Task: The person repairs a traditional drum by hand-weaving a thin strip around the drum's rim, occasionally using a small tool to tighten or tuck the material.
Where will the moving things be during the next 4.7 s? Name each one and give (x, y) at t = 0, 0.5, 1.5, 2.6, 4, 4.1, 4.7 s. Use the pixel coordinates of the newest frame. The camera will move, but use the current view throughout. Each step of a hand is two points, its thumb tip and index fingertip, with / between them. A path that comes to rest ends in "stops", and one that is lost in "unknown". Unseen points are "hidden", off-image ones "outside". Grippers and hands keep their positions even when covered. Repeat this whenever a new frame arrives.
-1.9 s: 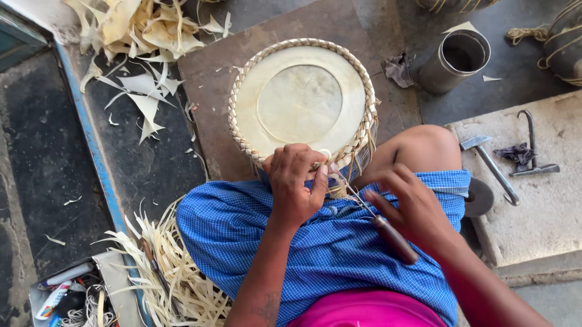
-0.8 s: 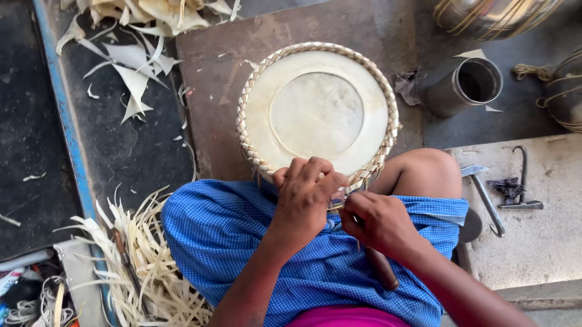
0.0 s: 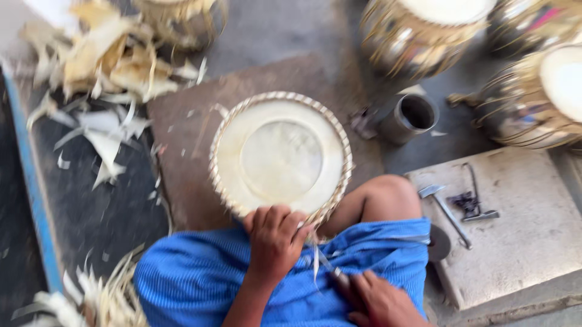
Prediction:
drum with braided rim: (281, 162) (280, 163) (275, 178) (274, 180) (290, 166) stops
awl with wooden handle: (346, 284) (499, 259) hidden (293, 190) (301, 184) stops
thin pale hide strip: (316, 259) (316, 259) (316, 259) hidden (301, 254) (303, 273) (303, 260)
left hand: (310, 227)/(304, 217) (308, 228)/(301, 218) (295, 229)/(287, 216) (289, 236)/(285, 217) (306, 250)/(303, 251) (309, 255)/(310, 254) (308, 262)/(308, 259)
right hand: (350, 306)/(354, 279) (497, 264)/(483, 238) (427, 153)/(438, 147) (309, 146)/(304, 160) (314, 279)/(312, 267) (333, 267)/(336, 241) (327, 277)/(324, 278)

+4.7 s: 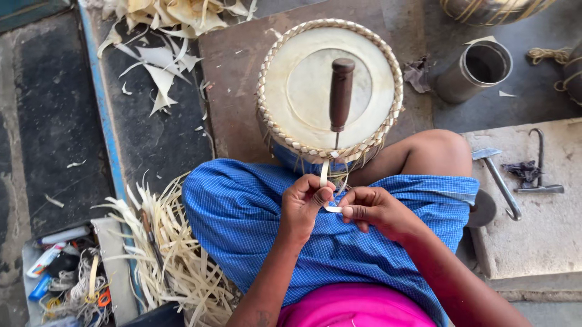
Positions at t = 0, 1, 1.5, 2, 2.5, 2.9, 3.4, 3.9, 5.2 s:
awl with wooden handle: (340, 100) (340, 100) (340, 100) (340, 100) (340, 100) (340, 100) (340, 93) (400, 154) (342, 233)
thin pale hide strip: (325, 189) (320, 187) (320, 187) (323, 186) (321, 185) (324, 181) (333, 184) (323, 175) (366, 175)
left hand: (330, 190)/(330, 189) (325, 187)/(328, 184) (316, 178)/(318, 175) (324, 174)/(326, 173) (323, 176)/(326, 174) (321, 173)/(318, 167) (326, 170)/(346, 154) (324, 161)/(336, 147) (328, 157)/(325, 148)
right hand: (346, 210)/(343, 212) (342, 193)/(345, 183) (327, 223)/(319, 205) (341, 182)/(339, 167) (339, 175)/(344, 168) (349, 106)/(363, 82) (324, 89)/(336, 66) (370, 186)/(354, 167) (334, 153)/(330, 140)

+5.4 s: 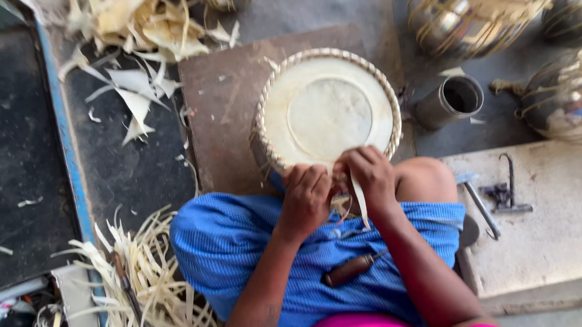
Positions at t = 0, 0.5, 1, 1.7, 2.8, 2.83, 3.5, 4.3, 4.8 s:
drum with braided rim: (328, 118) (331, 128) (337, 125) (338, 126) (332, 137) (332, 136) (330, 130) (339, 125) (339, 125)
awl with wooden handle: (355, 267) (349, 276) hidden hidden (369, 143) (359, 148) (355, 148) (340, 127) (340, 127)
thin pale hide strip: (359, 198) (358, 143) stops
left hand: (336, 189)/(329, 183) (338, 189)/(333, 173) (339, 188)/(333, 178) (337, 189)/(333, 186) (342, 186)/(335, 169) (341, 185)/(335, 168) (333, 175)/(329, 163) (342, 202)/(343, 206) (347, 205)/(344, 199)
right hand: (340, 174)/(342, 169) (356, 260)/(351, 262) (482, 170)/(502, 150) (435, 114)/(446, 105) (391, 102)/(376, 108) (384, 100)/(370, 106) (361, 90)/(363, 116) (346, 233)/(341, 238) (363, 224)/(359, 216)

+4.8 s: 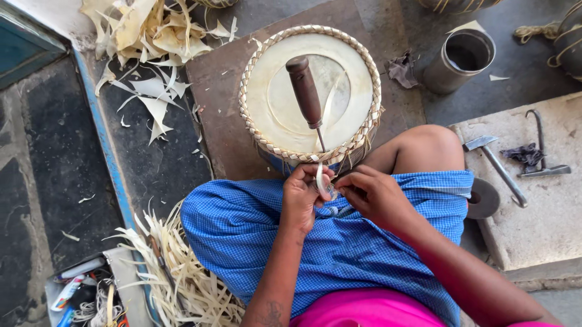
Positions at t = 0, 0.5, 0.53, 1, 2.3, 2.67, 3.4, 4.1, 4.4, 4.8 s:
thin pale hide strip: (321, 180) (322, 178) (323, 178) (320, 176) (318, 176) (318, 176) (316, 178) (312, 178) (305, 178) (305, 178)
left hand: (326, 176)/(326, 170) (337, 181)/(336, 173) (336, 180)/(335, 173) (317, 169)/(316, 168) (316, 170)/(315, 167) (315, 166)/(312, 166) (316, 169)/(318, 171) (312, 169)/(312, 168) (308, 167)/(306, 167) (307, 169)/(304, 166)
right hand: (344, 194)/(340, 186) (339, 184)/(339, 174) (338, 184)/(338, 173) (304, 82)/(315, 42) (281, 57)/(283, 58) (283, 55)/(285, 57) (296, 53)/(294, 55) (289, 56)/(291, 59) (292, 55)/(294, 55) (293, 55)/(295, 55)

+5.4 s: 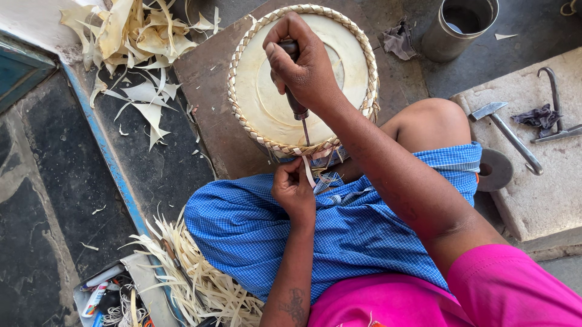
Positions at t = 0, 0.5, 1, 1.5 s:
right hand: (270, 48)/(272, 47) (269, 49)/(272, 48) (270, 49)/(272, 50) (294, 101)/(308, 66)

